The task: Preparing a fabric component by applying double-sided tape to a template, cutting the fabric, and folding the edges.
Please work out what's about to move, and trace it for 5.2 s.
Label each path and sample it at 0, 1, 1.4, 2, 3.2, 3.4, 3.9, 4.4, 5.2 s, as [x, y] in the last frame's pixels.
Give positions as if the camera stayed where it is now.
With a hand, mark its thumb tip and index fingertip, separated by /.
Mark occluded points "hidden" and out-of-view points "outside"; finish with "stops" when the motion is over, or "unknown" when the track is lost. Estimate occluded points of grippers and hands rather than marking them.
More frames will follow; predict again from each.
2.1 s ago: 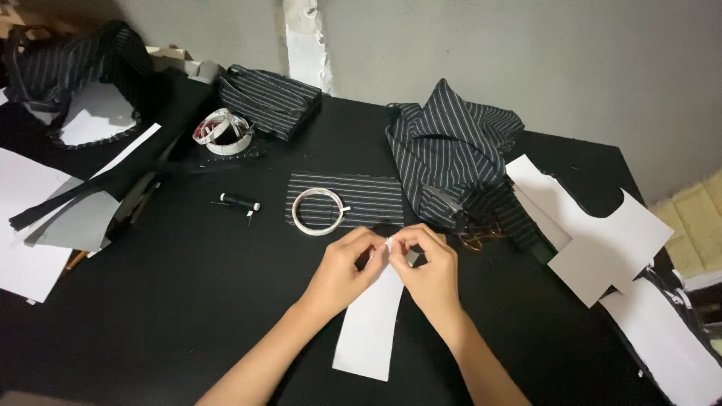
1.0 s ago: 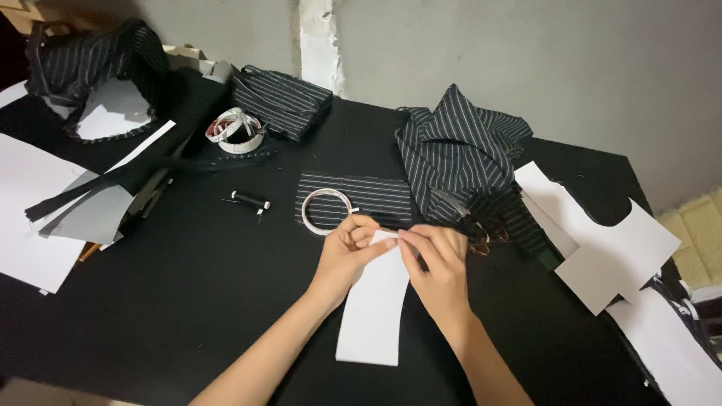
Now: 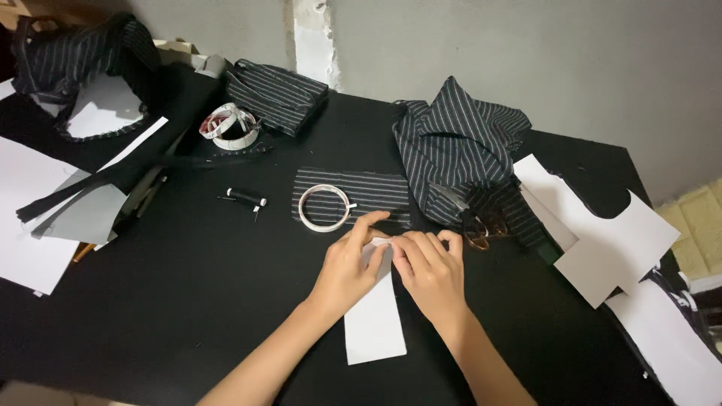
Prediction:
white rectangular paper template: [373, 304] [373, 292] [377, 281] [426, 270] [448, 269] [448, 265] [436, 255] [442, 265] [394, 235]
left hand: [385, 249]/[388, 215] [381, 243]/[375, 218] [382, 229]/[374, 216] [393, 249]/[390, 228] [393, 255]/[400, 251] [396, 254]/[402, 249] [394, 252]/[396, 245] [390, 257]/[394, 257] [361, 225]/[358, 220]
right hand: [396, 241]/[394, 245] [426, 231]/[425, 228] [510, 208]/[508, 213] [415, 231]/[406, 234] [398, 246]/[394, 245] [400, 243]/[397, 242] [396, 245]/[391, 243] [397, 249]/[394, 252] [538, 207]/[538, 209]

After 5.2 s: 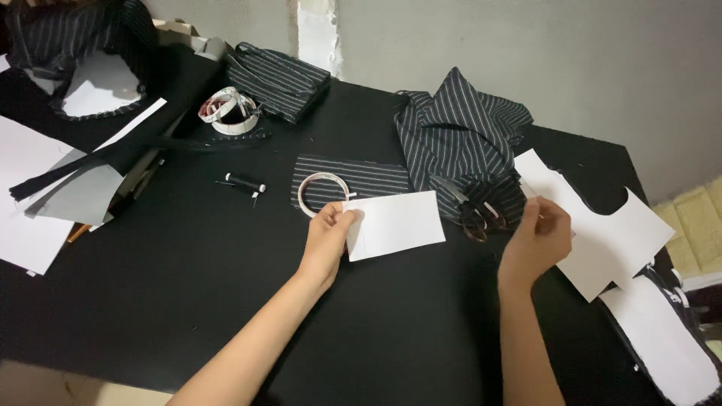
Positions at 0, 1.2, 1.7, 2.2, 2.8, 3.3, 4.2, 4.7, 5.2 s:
white rectangular paper template: [394, 224] [401, 245] [410, 250] [396, 230] [400, 226] [396, 242] [396, 244] [407, 237] [405, 240]
left hand: [361, 213]/[358, 209] [396, 237]/[396, 229] [396, 237]/[400, 235] [372, 218]/[369, 212] [372, 215]/[369, 205] [384, 239]/[379, 223] [393, 239]/[396, 234] [392, 240]/[392, 243] [388, 234]/[394, 217]
right hand: [538, 200]/[538, 201] [398, 228]/[400, 229] [401, 233]/[401, 234] [465, 207]/[462, 210] [482, 194]/[460, 198] [421, 221]/[425, 225] [397, 227]/[396, 229] [399, 232]/[397, 232] [471, 208]/[467, 208]

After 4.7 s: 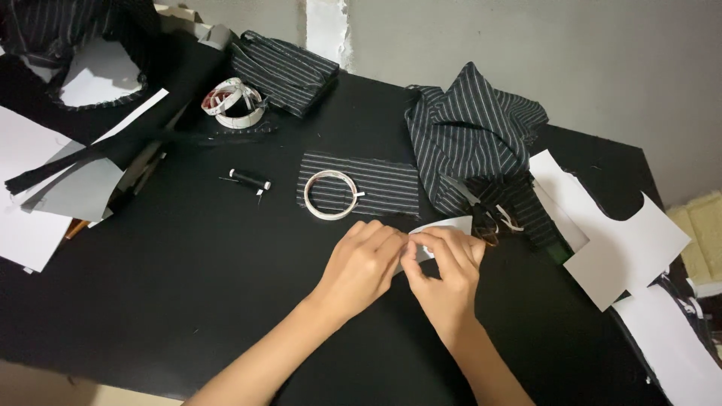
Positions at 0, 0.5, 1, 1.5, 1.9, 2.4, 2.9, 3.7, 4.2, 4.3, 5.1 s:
white rectangular paper template: [420, 246] [417, 247] [419, 235] [422, 246] [424, 253] [400, 279] stops
left hand: [403, 248]/[403, 250] [399, 241]/[405, 223] [403, 229]/[407, 228] [399, 233]/[401, 234] [406, 235]/[410, 221] [401, 246]/[411, 229] [401, 247]/[409, 239] [403, 249]/[409, 242] [404, 252]/[412, 244] [399, 251]/[405, 239] [403, 246]/[405, 228]
right hand: [411, 239]/[409, 240] [486, 215]/[482, 216] [539, 210]/[545, 207] [446, 216]/[454, 224] [451, 218]/[453, 229] [408, 237]/[412, 232] [409, 237]/[409, 238] [412, 240]/[408, 242] [437, 231]/[434, 234] [471, 217]/[467, 222] [428, 230]/[431, 216]

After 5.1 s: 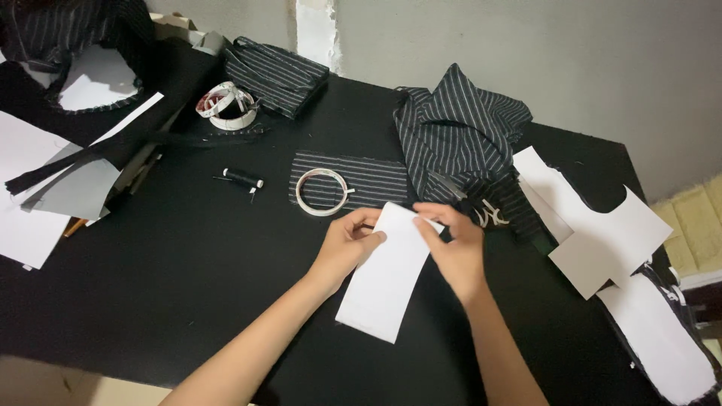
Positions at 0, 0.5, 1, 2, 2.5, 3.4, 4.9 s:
white rectangular paper template: [388, 272] [369, 288] [367, 295] [363, 292] [362, 297] [362, 296] [369, 285]
left hand: [390, 236]/[392, 218] [394, 235]/[389, 239] [389, 241]/[385, 249] [386, 236]/[381, 240] [389, 242]/[381, 247] [388, 245]/[381, 253] [393, 233]/[398, 227]
right hand: [414, 221]/[416, 207] [396, 227]/[396, 228] [395, 232]/[395, 235] [397, 232]/[394, 236] [400, 235]/[397, 239] [403, 228]/[402, 235] [516, 199]/[506, 208]

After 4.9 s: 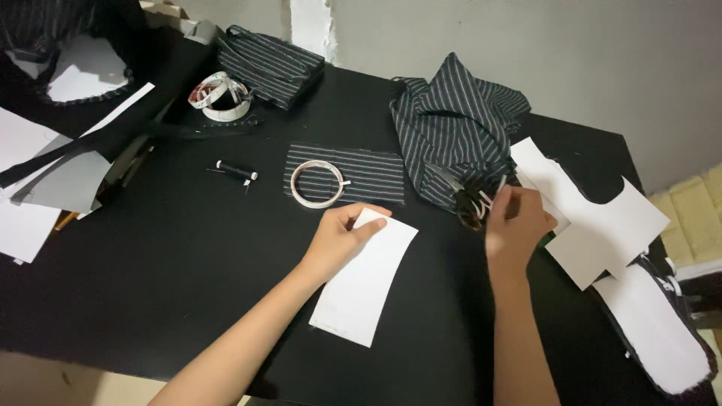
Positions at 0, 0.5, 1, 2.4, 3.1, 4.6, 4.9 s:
white rectangular paper template: [363, 277] [367, 280] [384, 277] [376, 287] [373, 274] [367, 281] [370, 269]
left hand: [387, 225]/[393, 219] [387, 222]/[386, 211] [386, 220]/[382, 206] [387, 230]/[381, 205] [383, 221]/[374, 196] [388, 227]/[389, 203] [379, 213]/[374, 193]
right hand: [512, 190]/[502, 199] [503, 197]/[505, 196] [400, 216]/[396, 215] [395, 223]/[392, 223] [394, 216]/[392, 216] [398, 223]/[395, 225] [425, 208]/[423, 210]

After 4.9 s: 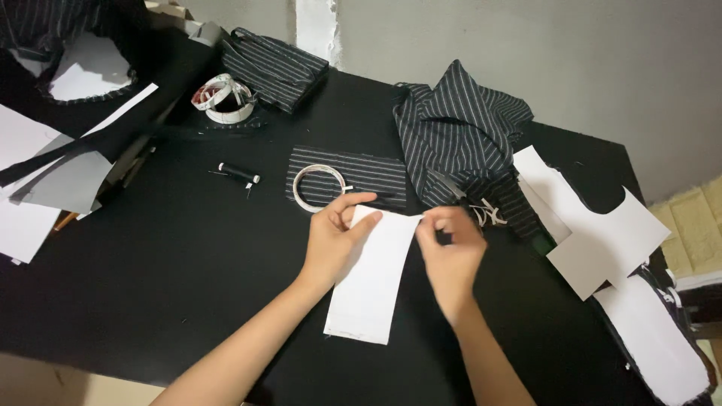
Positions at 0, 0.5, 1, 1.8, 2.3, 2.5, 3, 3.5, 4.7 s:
white rectangular paper template: [371, 275] [379, 277] [389, 264] [418, 275] [420, 253] [405, 259] [404, 263] [404, 265] [415, 269]
rectangular pinstriped fabric piece: [347, 179] [347, 179] [347, 179] [378, 277] [405, 295] [399, 284] stops
thin roll of double-sided tape: [319, 188] [319, 188] [319, 188] [269, 169] stops
left hand: [381, 218]/[376, 198] [371, 218]/[365, 198] [350, 210]/[359, 200] [287, 190]/[281, 187] [395, 268]/[385, 232] [355, 233]/[356, 206] [349, 230]/[355, 208] [335, 215]/[340, 194] [394, 270]/[394, 240]
right hand: [428, 215]/[425, 217] [518, 205]/[520, 207] [401, 242]/[398, 243] [426, 242]/[425, 254] [428, 231]/[418, 234] [411, 234]/[412, 236] [413, 237]/[415, 236] [413, 242]/[416, 236] [440, 238]/[442, 230]

